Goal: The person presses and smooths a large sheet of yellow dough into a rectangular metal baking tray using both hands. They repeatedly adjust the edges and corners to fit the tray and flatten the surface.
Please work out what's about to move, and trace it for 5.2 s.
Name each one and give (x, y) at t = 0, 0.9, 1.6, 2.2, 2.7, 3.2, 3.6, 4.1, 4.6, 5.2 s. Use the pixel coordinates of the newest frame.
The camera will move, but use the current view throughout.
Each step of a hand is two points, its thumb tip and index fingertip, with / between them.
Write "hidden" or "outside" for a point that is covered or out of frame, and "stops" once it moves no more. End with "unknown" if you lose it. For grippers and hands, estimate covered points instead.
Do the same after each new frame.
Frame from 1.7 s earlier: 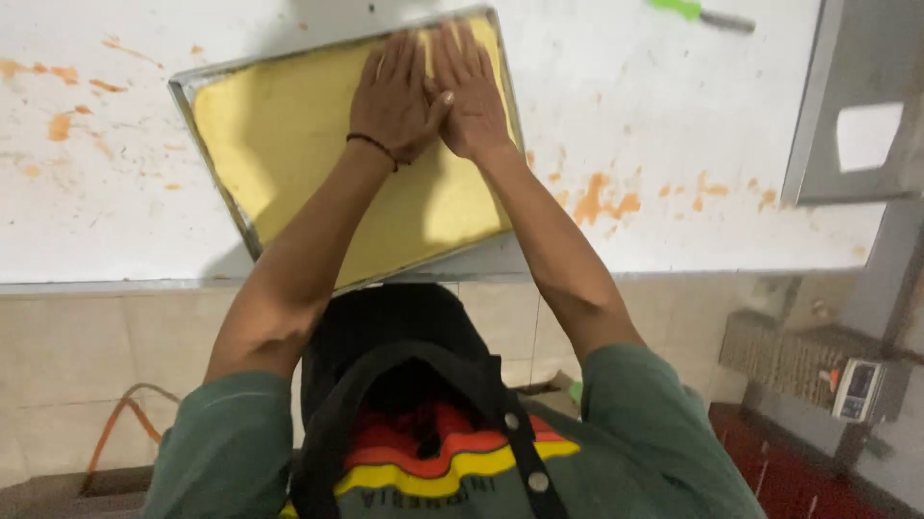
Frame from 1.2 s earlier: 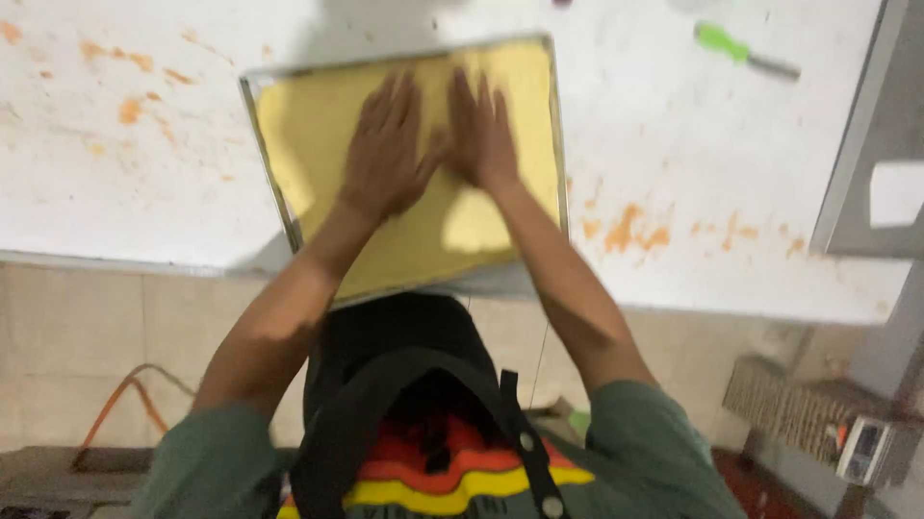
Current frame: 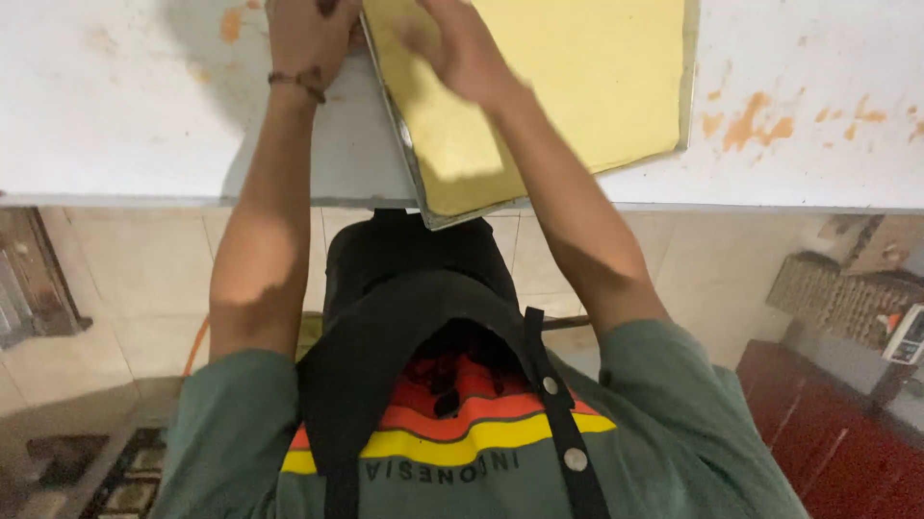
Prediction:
rectangular metal baking tray: (534, 79) (520, 127) (512, 148) (522, 161) (506, 156) (516, 159) (532, 151) (558, 127) (579, 103) (618, 86)
yellow dough sheet: (538, 60) (509, 119) (497, 140) (502, 151) (493, 149) (504, 152) (517, 146) (533, 124) (545, 102) (570, 84)
left hand: outside (414, 122)/(419, 129) (432, 166)/(428, 165) (462, 192)/(468, 198) (442, 232)/(448, 220) (460, 228)/(460, 224) (465, 220)/(460, 222) (487, 212)/(487, 210) (526, 220)/(532, 199) (710, 150)/(714, 91)

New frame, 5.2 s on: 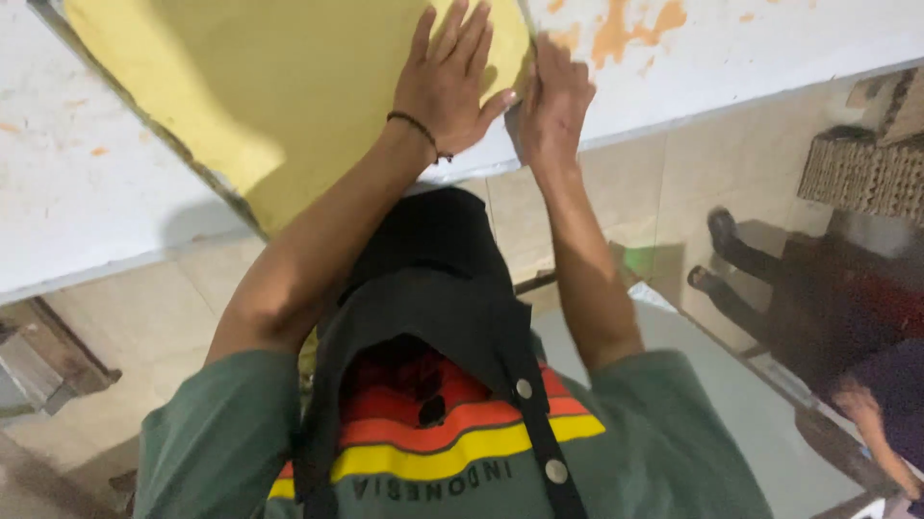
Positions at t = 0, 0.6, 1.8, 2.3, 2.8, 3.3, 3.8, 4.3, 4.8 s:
rectangular metal baking tray: (296, 72) (304, 50) (308, 24) (398, 104) (437, 138) (423, 152) (410, 156) (410, 145) (393, 135)
yellow dough sheet: (296, 72) (304, 49) (305, 25) (398, 104) (437, 138) (423, 152) (410, 156) (410, 145) (393, 135)
left hand: (512, 94)/(492, 18) (549, 94)/(528, 34) outside (228, 82)/(198, 103) (344, 205)/(348, 201) (332, 209)/(332, 210) (313, 208)/(314, 212) (464, 198)/(460, 199) (459, 196)/(459, 200)
right hand: (535, 69)/(539, 37) (551, 51)/(541, 44) (545, 52)/(548, 64) (617, 5)/(603, 14) (412, 202)/(413, 200) (361, 213)/(359, 204) (440, 210)/(455, 191) (483, 197)/(487, 185) (515, 193)/(516, 179)

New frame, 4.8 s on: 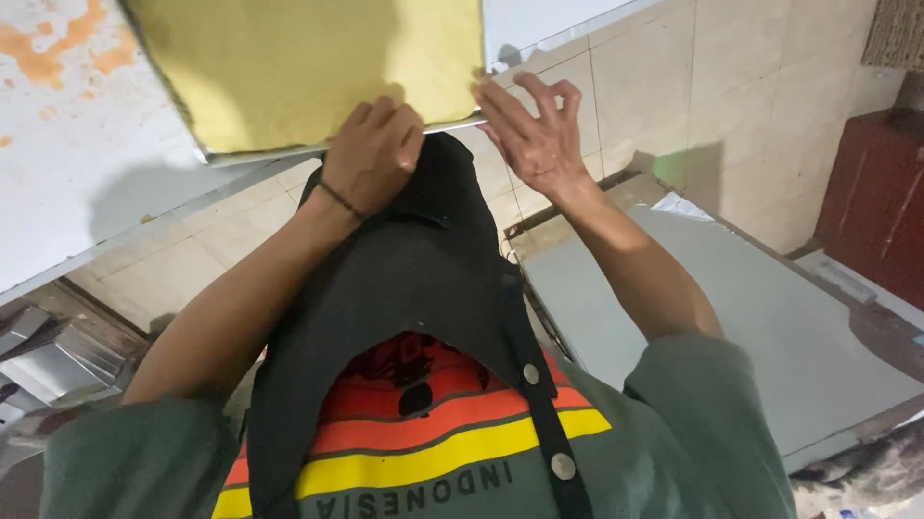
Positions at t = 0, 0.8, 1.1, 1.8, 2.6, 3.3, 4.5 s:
rectangular metal baking tray: (310, 58) (309, 49) (314, 47) (304, 67) (318, 86) (301, 69) outside
yellow dough sheet: (310, 58) (309, 53) (313, 53) (312, 67) (338, 78) (320, 62) (308, 29)
left hand: (408, 125)/(410, 130) (473, 113)/(470, 99) (473, 124)/(477, 100) (326, 135)/(330, 145) (245, 170)/(245, 179) (312, 162)/(315, 134) (403, 114)/(341, 16)
right hand: (484, 112)/(478, 93) (464, 107)/(468, 76) (465, 82)/(473, 83) (376, 130)/(365, 124) (338, 152)/(334, 146) (397, 131)/(393, 114) (368, 161)/(353, 52)

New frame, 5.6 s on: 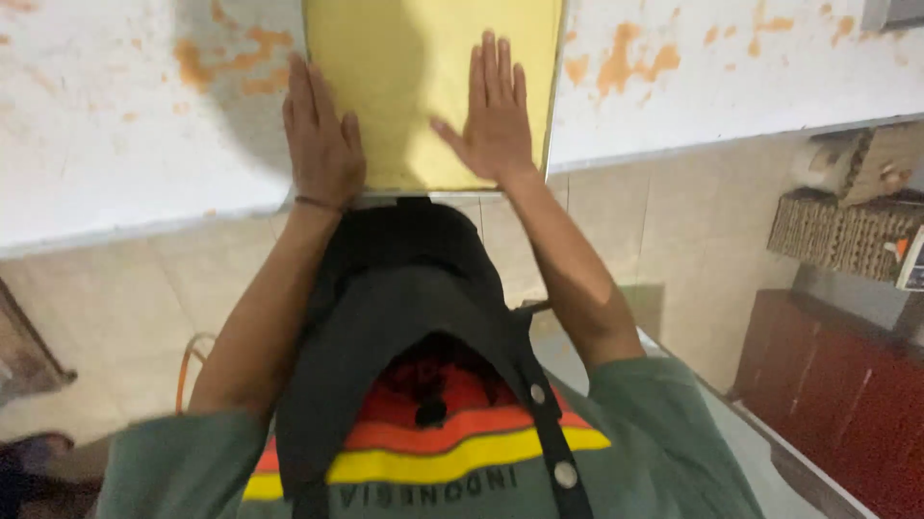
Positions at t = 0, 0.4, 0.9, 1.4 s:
yellow dough sheet: (426, 79) (424, 86) (428, 58) (431, 58)
left hand: (342, 113)/(309, 70) (354, 115)/(312, 70) (413, 66)/outside (417, 14)/outside
right hand: (434, 111)/(477, 47) (417, 111)/(466, 40) (457, 62)/outside (483, 8)/outside

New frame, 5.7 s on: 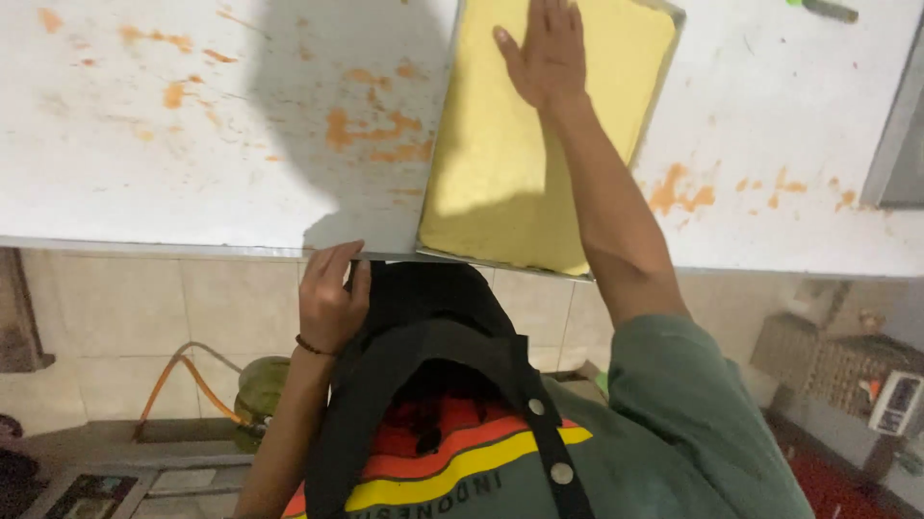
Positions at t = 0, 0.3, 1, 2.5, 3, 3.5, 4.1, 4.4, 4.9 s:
rectangular metal baking tray: (541, 133) (541, 133) (529, 193) (518, 218) (515, 206) (524, 208) (546, 205) (555, 203) (569, 207)
yellow dough sheet: hidden hidden (530, 194) (515, 216) (511, 205) (520, 208) (536, 204) (540, 200) (547, 202)
left hand: (363, 250)/(363, 236) (374, 261)/(373, 246) (426, 248)/(424, 233) (444, 254)/(443, 251) (539, 286)/(541, 277) (582, 284)/(590, 267) (588, 296)/(601, 277) (572, 294)/(592, 267) (624, 280)/(617, 230)

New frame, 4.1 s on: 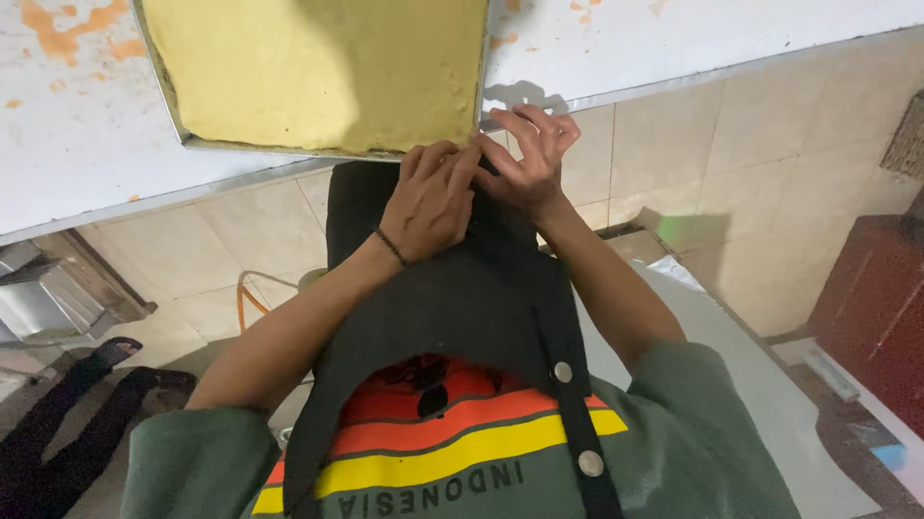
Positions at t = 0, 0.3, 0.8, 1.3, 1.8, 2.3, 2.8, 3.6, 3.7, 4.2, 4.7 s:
rectangular metal baking tray: (315, 65) (323, 55) (322, 60) (342, 31) (336, 45) (306, 72) (280, 102) (280, 106) (279, 96) (244, 80) (214, 62)
yellow dough sheet: (315, 65) (320, 56) (320, 57) (327, 28) (330, 42) (312, 63) (297, 89) (296, 94) (294, 84) (264, 63) (240, 44)
left hand: (468, 183)/(476, 150) (451, 185)/(458, 138) (503, 147)/(486, 60) (503, 200)/(491, 125) (506, 199)/(488, 141) (295, 176)/(288, 145) (187, 187)/(198, 175) (202, 188)/(204, 169) (189, 185)/(191, 166) (162, 189)/(165, 187) (159, 207)/(167, 213)
right hand: (466, 148)/(476, 140) (461, 157)/(469, 152) (475, 159)/(491, 150) (483, 159)/(496, 131) (475, 158)/(492, 126) (465, 155)/(465, 144) (373, 179)/(373, 158) (377, 179)/(367, 176) (378, 178)/(372, 174) (278, 216)/(294, 193) (285, 238)/(289, 234)

